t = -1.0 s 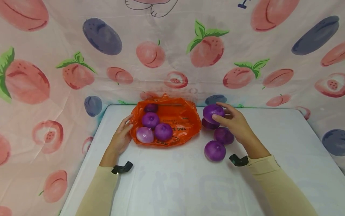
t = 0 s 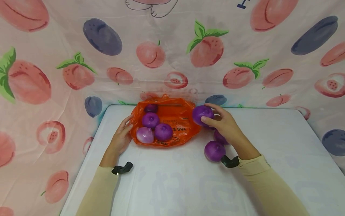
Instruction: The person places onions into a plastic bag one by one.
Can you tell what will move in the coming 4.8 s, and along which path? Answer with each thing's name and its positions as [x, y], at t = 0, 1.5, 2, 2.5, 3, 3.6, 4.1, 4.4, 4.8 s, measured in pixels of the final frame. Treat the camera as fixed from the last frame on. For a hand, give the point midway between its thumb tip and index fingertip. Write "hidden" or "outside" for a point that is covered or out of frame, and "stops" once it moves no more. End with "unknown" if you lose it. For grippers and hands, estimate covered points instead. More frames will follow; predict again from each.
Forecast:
purple onion: [203, 115] [178, 127] [171, 131] [171, 130] [170, 130] [171, 132] [169, 133] stops
right hand: [204, 111] [178, 122] [170, 127] unknown

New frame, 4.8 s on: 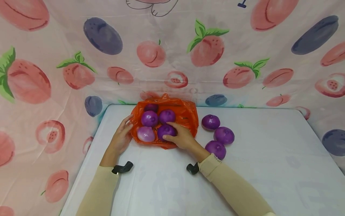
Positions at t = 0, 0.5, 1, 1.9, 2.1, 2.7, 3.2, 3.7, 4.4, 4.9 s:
right hand: [166, 129] [165, 129] [165, 128] [176, 122] [183, 120] [205, 114] [217, 114] [222, 119] [224, 127] [223, 131]

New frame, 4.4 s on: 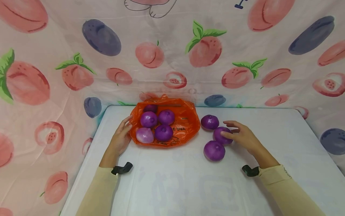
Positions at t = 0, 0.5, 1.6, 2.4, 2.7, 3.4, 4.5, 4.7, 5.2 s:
purple onion: [223, 136] [222, 135] [221, 132] [205, 130] [197, 131] [182, 130] [176, 123] [175, 122] [172, 120]
right hand: [223, 127] [222, 131] [220, 128] [204, 127] [196, 127] [181, 126] [175, 118] [174, 117] [171, 115]

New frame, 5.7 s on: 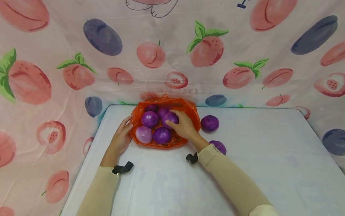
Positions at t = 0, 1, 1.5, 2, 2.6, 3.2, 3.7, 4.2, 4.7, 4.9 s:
right hand: [169, 115] [168, 118] [168, 116] [170, 114] [191, 105] [208, 108] [213, 111] [212, 116] [211, 119] [211, 119]

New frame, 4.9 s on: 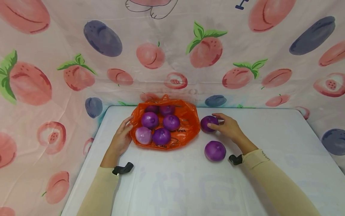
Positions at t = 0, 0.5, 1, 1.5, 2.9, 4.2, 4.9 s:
dark purple onion: [209, 124] [209, 124] [210, 125] [212, 124] [193, 118] [172, 125] [173, 125]
right hand: [210, 119] [211, 120] [211, 120] [213, 120] [197, 114] [174, 123] [174, 122]

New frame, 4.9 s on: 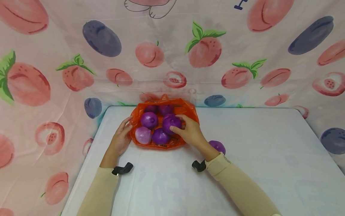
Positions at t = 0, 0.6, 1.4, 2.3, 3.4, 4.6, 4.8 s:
right hand: [174, 122] [178, 121] [178, 122] [175, 119] [174, 119] [187, 120] [193, 122]

